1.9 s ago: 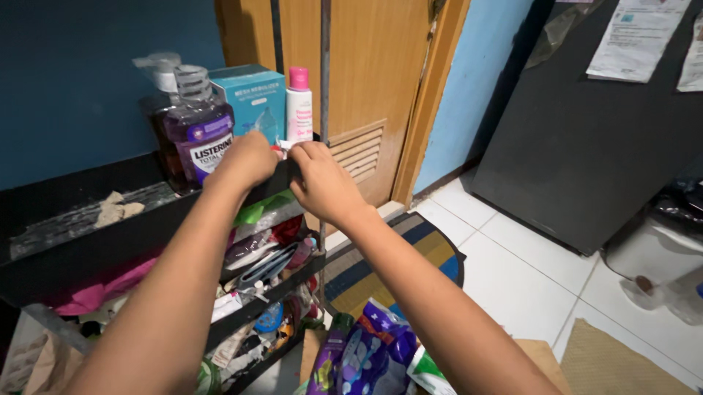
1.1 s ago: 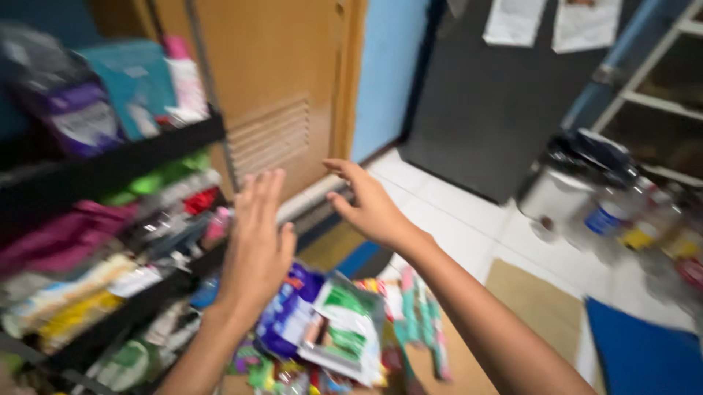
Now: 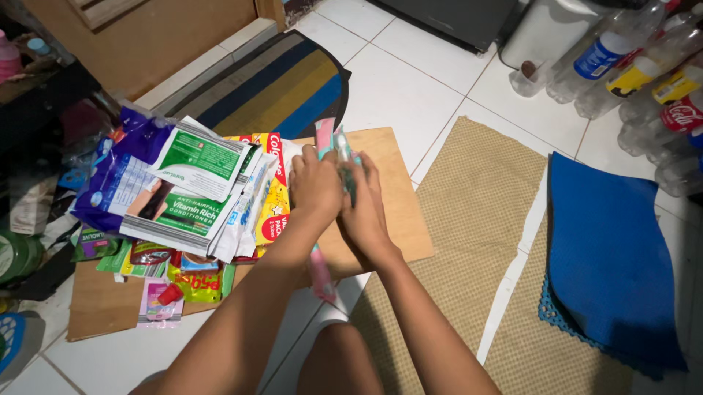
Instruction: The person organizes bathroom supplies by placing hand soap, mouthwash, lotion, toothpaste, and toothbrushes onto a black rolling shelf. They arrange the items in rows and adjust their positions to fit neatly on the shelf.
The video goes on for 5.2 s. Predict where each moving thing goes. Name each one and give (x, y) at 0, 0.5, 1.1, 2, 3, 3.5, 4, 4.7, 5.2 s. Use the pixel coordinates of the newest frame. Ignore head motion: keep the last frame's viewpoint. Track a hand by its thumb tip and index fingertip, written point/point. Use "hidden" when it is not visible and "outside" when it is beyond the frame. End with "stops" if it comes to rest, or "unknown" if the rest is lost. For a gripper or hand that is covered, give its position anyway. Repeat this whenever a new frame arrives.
bunch of teal and pink toothbrush packs: (333, 170) (341, 166) (349, 146) (304, 131) hidden hidden hidden hidden hidden
single teal and pink toothbrush pack: (322, 274) (337, 263) (336, 266) (346, 181) hidden hidden hidden hidden hidden
single teal and pink toothbrush pack: hidden hidden (376, 147) (327, 148) outside outside outside outside outside
left hand: (337, 190)/(333, 160) (359, 149)/(334, 136) (372, 137)/(350, 112) (333, 137)/(308, 115) outside outside unknown
right hand: (343, 192)/(346, 159) (351, 182)/(371, 145) (387, 131)/(373, 122) (336, 147)/(345, 115) outside outside outside outside outside

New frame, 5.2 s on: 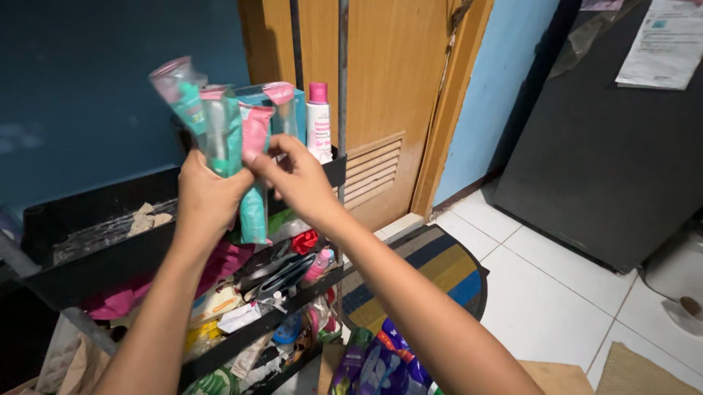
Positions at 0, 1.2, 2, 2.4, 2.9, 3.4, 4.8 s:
bunch of teal and pink toothbrush packs: (222, 143) (246, 146) (216, 135) (214, 133) (220, 134) (249, 135) (291, 138)
single teal and pink toothbrush pack: (255, 173) (272, 148) (283, 114) (271, 122) (292, 124) (292, 107) hidden
left hand: (260, 162)/(244, 146) (275, 178)/(263, 151) (253, 151)/(249, 152) (251, 151)/(249, 153) (259, 155)/(255, 152) (275, 174)/(262, 148) (274, 163)/(270, 138)
right hand: (256, 154)/(258, 155) (267, 140)/(275, 151) (280, 126)/(277, 100) (275, 130)/(281, 121) (298, 135)/(304, 131) (251, 156)/(269, 143) (302, 138)/(321, 120)

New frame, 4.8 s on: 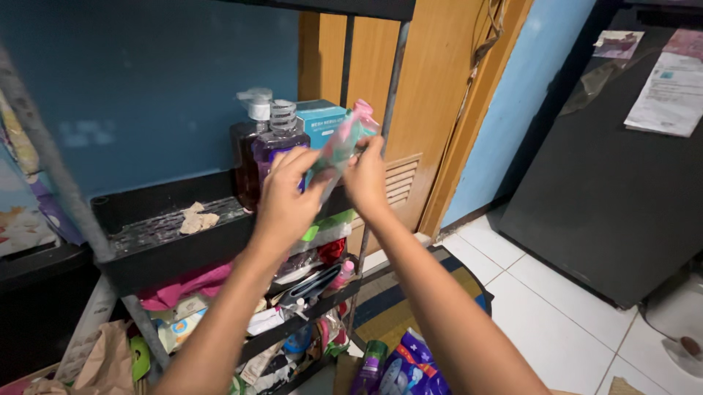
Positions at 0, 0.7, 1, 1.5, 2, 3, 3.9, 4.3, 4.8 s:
bunch of teal and pink toothbrush packs: (335, 154) (336, 140) (336, 139) (334, 142) (334, 140) (319, 171) stops
strip of green and white conditioner sachets: outside outside outside outside outside outside outside outside (482, 376)
left hand: (326, 175)/(324, 152) (321, 171)/(313, 159) (314, 162)/(314, 153) (322, 175)/(315, 175) (326, 172)/(317, 184) (276, 196)/(257, 172) outside outside outside/(478, 388)
right hand: (340, 154)/(359, 139) (333, 168)/(356, 136) (330, 170)/(356, 135) (327, 172)/(353, 133) (329, 169)/(353, 147) (360, 207)/(358, 184) outside/(491, 383) outside/(514, 391) outside/(516, 390)

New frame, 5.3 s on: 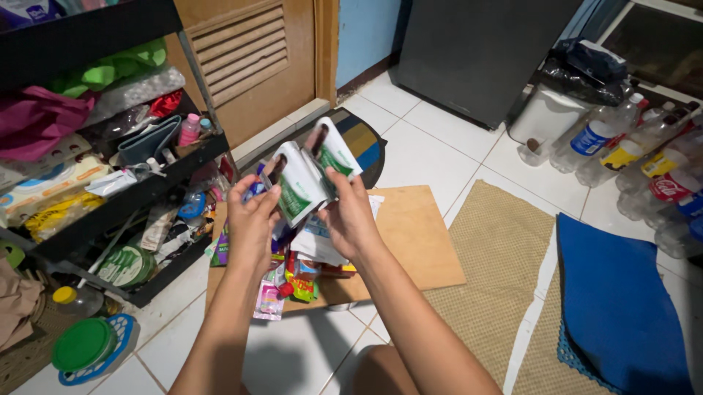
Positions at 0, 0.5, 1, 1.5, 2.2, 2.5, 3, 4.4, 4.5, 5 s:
strip of green and white conditioner sachets: (311, 170) (293, 174) (261, 200) (254, 192) (280, 200) (285, 206) (315, 226) (301, 161) (297, 154) (284, 193)
white and blue Perla soap pack: (315, 239) (315, 239) (315, 239) (315, 239) (315, 239) (315, 239) (315, 239) (315, 239) (315, 239) (324, 220)
left hand: (275, 191)/(255, 178) (264, 180)/(263, 164) (257, 193)/(260, 178) (245, 178)/(249, 170) (225, 179)/(264, 175) (236, 193)/(264, 190) (237, 178)/(265, 182) (313, 163)/(296, 154) (319, 163)/(298, 144) (294, 189)/(299, 190)
right hand: (332, 171)/(329, 162) (309, 184)/(307, 167) (284, 208)/(280, 186) (277, 195)/(282, 175) (307, 210)/(311, 191) (310, 213)/(316, 198) (394, 210)/(354, 197) (349, 129)/(322, 121) (357, 137)/(325, 124) (325, 226)/(346, 222)

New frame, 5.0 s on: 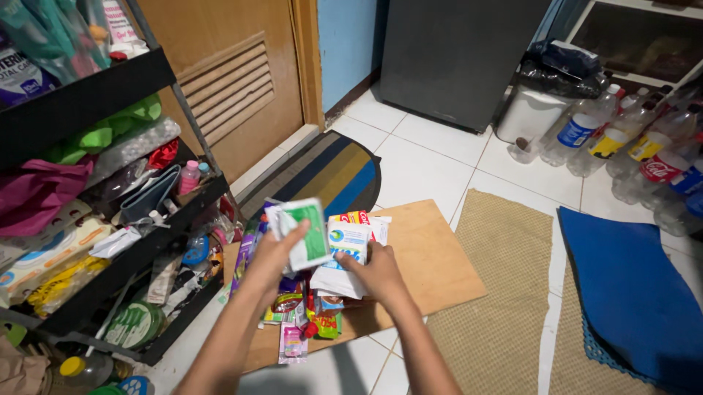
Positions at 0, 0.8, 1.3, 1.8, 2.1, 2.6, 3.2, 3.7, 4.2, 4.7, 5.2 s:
strip of green and white conditioner sachets: (300, 233) (321, 243) (264, 227) (298, 226) (296, 225) (312, 238) (386, 245) stops
white and blue Perla soap pack: (344, 255) (359, 229) (424, 229) (404, 260) (414, 264) stops
yellow Colgate toothpaste box: (351, 219) (351, 219) (351, 219) (351, 219) (355, 246) (422, 229) (434, 229) (333, 224) (291, 237) (296, 249) (296, 240)
red Hapee toothpaste box: hidden hidden (349, 279) (349, 279) (349, 279) (349, 279) (349, 279) (349, 279) (357, 266) (352, 264) (408, 250)
left hand: (308, 226)/(312, 225) (314, 230)/(326, 226) (253, 215)/(270, 211) (293, 226)/(294, 217) (290, 225)/(291, 215) (308, 237)/(290, 217) (381, 248)/(375, 235) (328, 231)/(304, 212) (279, 245)/(265, 231) (285, 253)/(271, 238) (285, 244)/(284, 232)
right hand: (341, 258)/(360, 250) (351, 240)/(361, 231) (431, 226)/(430, 222) (404, 240)/(417, 228) (337, 272)/(370, 244) (402, 241)/(431, 217) (410, 244)/(440, 225) (369, 238)/(360, 249) (337, 286)/(371, 262) (341, 278)/(362, 269) (393, 247)/(389, 247)

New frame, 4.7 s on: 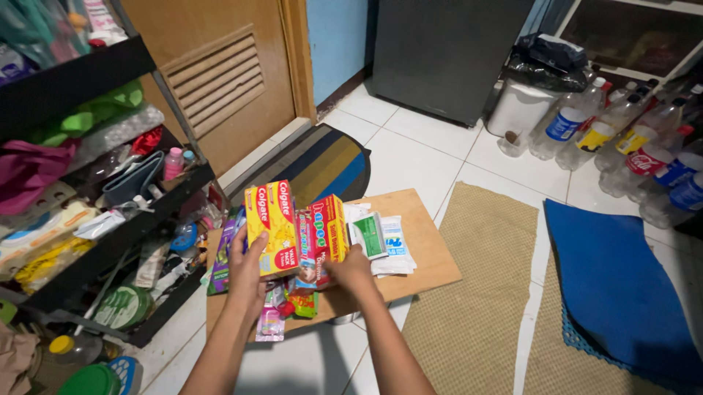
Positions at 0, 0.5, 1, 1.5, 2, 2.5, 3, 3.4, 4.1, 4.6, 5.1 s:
yellow Colgate toothpaste box: (272, 228) (271, 219) (191, 187) (10, 106) outside outside outside outside outside outside outside
red Hapee toothpaste box: (320, 239) (351, 213) (256, 144) outside outside outside outside outside outside outside outside
left hand: (264, 234)/(253, 220) (263, 224)/(264, 214) (179, 179)/(206, 169) outside/(16, 65) outside outside outside outside outside outside outside
right hand: (323, 261)/(345, 253) (369, 229)/(366, 229) (317, 188)/(316, 167) (127, 134)/(121, 103) outside outside outside outside/(1, 9) outside outside outside

